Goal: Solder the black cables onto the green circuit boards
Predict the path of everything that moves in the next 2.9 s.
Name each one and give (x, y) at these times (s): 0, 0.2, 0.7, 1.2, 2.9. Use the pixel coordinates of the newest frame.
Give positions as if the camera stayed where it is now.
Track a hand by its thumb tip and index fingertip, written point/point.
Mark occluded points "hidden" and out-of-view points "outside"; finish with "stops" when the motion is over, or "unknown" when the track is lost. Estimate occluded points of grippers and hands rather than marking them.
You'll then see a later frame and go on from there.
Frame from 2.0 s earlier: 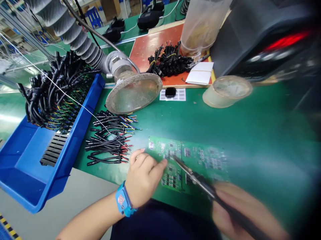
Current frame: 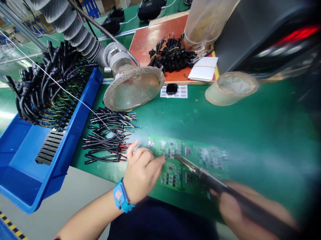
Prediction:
soldering iron: hidden (220, 183) (223, 177) (225, 176) (226, 176)
thin silver solder wire: (68, 92) (69, 93) (70, 94) (71, 95) (73, 98)
left hand: (161, 160)/(166, 157) (160, 160)/(165, 157) (161, 161)/(166, 158) (161, 160)/(166, 158) (163, 166)/(168, 165)

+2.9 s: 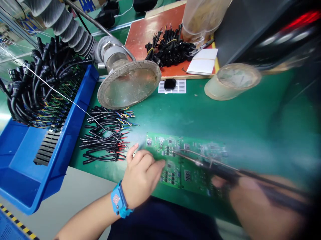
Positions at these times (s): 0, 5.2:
soldering iron: (226, 173) (211, 193)
green circuit board: (164, 161) (152, 139)
thin silver solder wire: (65, 97) (56, 102)
left hand: (161, 165)/(166, 163) (155, 158)/(149, 141)
right hand: (233, 170)/(237, 183) (215, 205)/(211, 194)

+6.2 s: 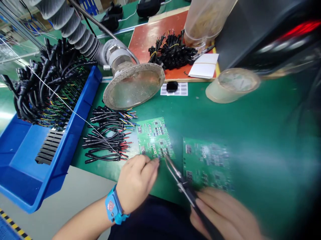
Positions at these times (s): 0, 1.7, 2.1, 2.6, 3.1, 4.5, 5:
soldering iron: (191, 195) (197, 198) (189, 192) (190, 191) (192, 190) (207, 176) (207, 175)
thin silver solder wire: (61, 100) (66, 108) (67, 102) (67, 108) (68, 102) stops
left hand: (154, 167)/(159, 160) (153, 162)/(157, 155) (156, 160)/(159, 153) (147, 157)/(155, 146) (152, 166)/(155, 163) stops
right hand: (197, 206)/(196, 204) (199, 207)/(201, 205) (192, 201)/(194, 196) unknown

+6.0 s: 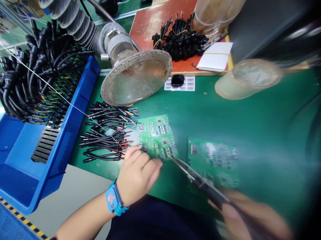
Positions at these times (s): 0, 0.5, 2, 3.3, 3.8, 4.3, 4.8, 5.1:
soldering iron: (213, 194) hidden hidden (247, 177) (262, 177) (275, 178) (292, 178) (294, 182)
thin silver solder wire: (61, 97) (62, 102) (57, 106) hidden hidden hidden hidden hidden
black cable with red leads: hidden hidden hidden hidden hidden hidden (131, 144) (152, 162)
black cable with red leads: hidden hidden hidden hidden hidden hidden (134, 147) (155, 168)
left hand: (158, 164)/(160, 162) (154, 167)/(158, 165) (147, 170)/(150, 169) unknown

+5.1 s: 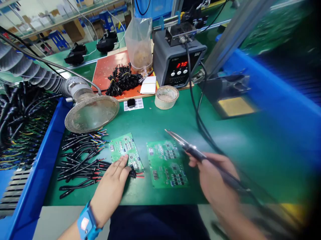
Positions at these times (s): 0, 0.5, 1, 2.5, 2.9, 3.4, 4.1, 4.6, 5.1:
soldering iron: (198, 155) (188, 143) (171, 143) (163, 144) (163, 144) (162, 144) (164, 144) (172, 151) (172, 165)
green circuit board: (126, 154) (126, 165) stops
black cable with red leads: (123, 172) (117, 160) (119, 154) (118, 150) (117, 149) (117, 149) stops
black cable with red leads: (124, 176) (117, 164) (125, 158) (125, 158) (125, 158) (125, 158) (125, 158) (120, 167) (121, 169)
left hand: (122, 175)/(131, 168) (121, 166)/(130, 150) (123, 156)/(131, 148) (127, 153)/(131, 146) (129, 153)/(132, 147) (128, 152)/(132, 146) (127, 151)/(131, 145) (133, 172)/(133, 160) (132, 172)/(136, 162)
right hand: (202, 160)/(203, 155) (187, 149)/(189, 142) (170, 140)/(170, 143) (164, 142)/(164, 147) (162, 144)/(160, 145) (160, 144)/(160, 148) (165, 141)/(164, 145) (175, 147)/(176, 150) (171, 162)/(174, 166)

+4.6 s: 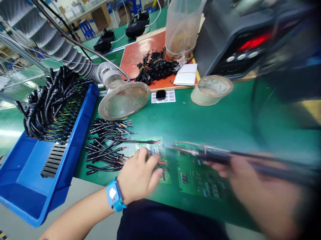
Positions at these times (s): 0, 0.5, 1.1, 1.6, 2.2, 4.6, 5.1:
soldering iron: (218, 157) (213, 174) (211, 176) (210, 174) (209, 174) hidden hidden
black cable with red leads: (148, 163) (147, 164) (147, 164) (147, 163) (147, 163) (140, 163) (140, 163)
left hand: (160, 170)/(159, 157) (157, 169)/(161, 159) (158, 166)/(161, 158) (158, 166)/(161, 159) (159, 167)/(162, 159) (108, 153)/(110, 145) (104, 144)/(108, 140)
right hand: (224, 154)/(224, 157) (213, 171)/(215, 175) (216, 174)/(214, 179) (217, 171)/(217, 177) (216, 174)/(215, 178) unknown

